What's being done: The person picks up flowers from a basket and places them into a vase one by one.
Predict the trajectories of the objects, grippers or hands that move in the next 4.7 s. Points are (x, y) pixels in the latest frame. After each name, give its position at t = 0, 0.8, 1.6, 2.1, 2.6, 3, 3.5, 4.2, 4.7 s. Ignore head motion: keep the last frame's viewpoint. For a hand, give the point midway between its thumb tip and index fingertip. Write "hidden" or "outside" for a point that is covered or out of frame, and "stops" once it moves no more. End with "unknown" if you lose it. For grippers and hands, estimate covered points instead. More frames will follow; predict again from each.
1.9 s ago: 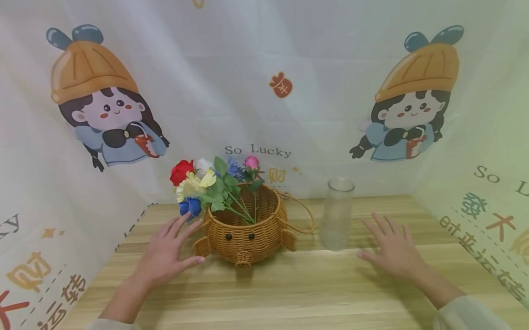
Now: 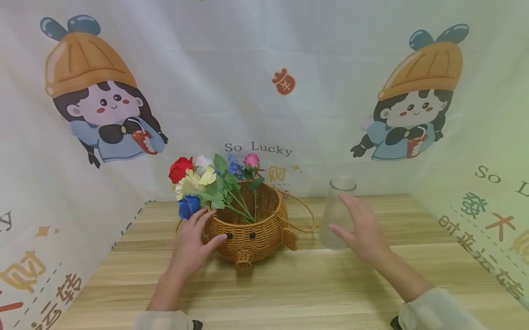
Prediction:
right hand: (323, 207) (302, 202) (271, 183) (257, 177) (242, 175) (229, 186) (222, 204) (223, 213) (226, 209)

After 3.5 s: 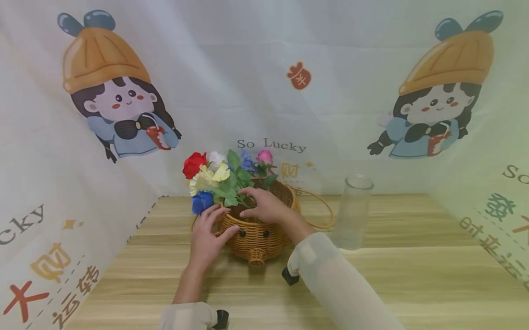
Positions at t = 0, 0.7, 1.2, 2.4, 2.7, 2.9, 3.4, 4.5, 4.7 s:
blue rose: (203, 202) (203, 202) (205, 196) (209, 178) (211, 175) (217, 161) (234, 146) (260, 126) (264, 122)
right hand: (235, 201) (236, 210) (239, 206) (248, 195) (247, 193) (249, 191) (253, 186) (261, 177) (262, 174)

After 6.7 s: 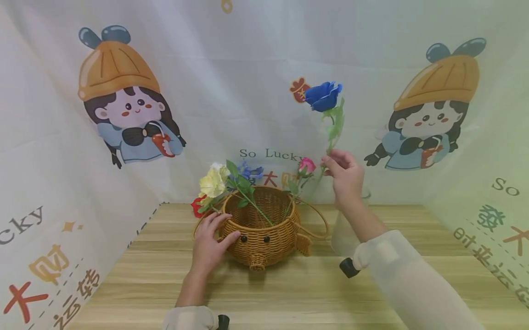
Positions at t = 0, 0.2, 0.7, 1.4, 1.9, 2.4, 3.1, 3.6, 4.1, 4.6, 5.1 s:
blue rose: (323, 97) (331, 94) (359, 81) (369, 92) (362, 117) (374, 165) (380, 167) stops
right hand: (314, 156) (322, 153) (344, 142) (357, 150) (352, 166) (351, 173) (330, 173) (288, 183) (263, 190) (241, 195) (218, 207)

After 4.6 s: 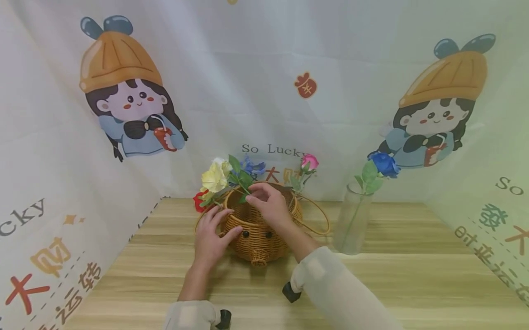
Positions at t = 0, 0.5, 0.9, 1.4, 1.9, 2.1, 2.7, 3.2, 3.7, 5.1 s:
red rose: (201, 201) (201, 201) (201, 201) (201, 201) (196, 200) (196, 200) (194, 202) (178, 215) (170, 226) (173, 213)
right hand: (243, 190) (220, 203) (216, 207) (219, 203) (220, 206) (221, 207) (220, 208) (223, 207) (240, 199) (242, 203)

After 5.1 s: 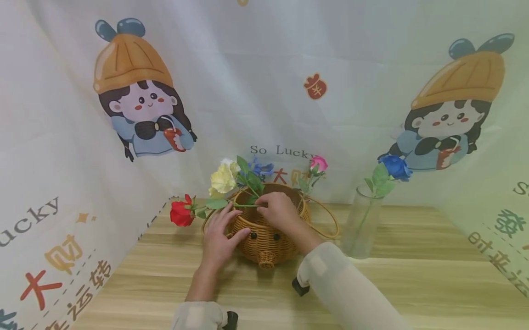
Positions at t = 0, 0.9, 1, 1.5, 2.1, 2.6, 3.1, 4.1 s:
red rose: (182, 213) (180, 177) (182, 165) (224, 115) (293, 91) (320, 85) (354, 82) (388, 84)
right hand: (250, 204) (250, 204) (251, 203) (261, 193) (287, 179) (307, 173) (332, 168) (361, 165)

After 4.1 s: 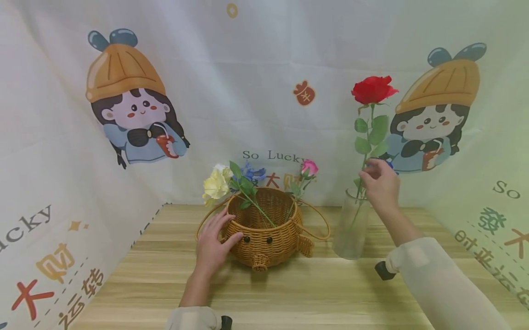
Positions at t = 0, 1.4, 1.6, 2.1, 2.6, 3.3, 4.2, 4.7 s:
red rose: (373, 90) (343, 152) stops
pink rose: (309, 167) (309, 167) (309, 167) (309, 167) (309, 167) (307, 167) (309, 153) (319, 143)
right hand: (349, 167) (328, 180) (320, 183) (303, 190) (287, 196) (280, 198) (287, 192) (294, 184)

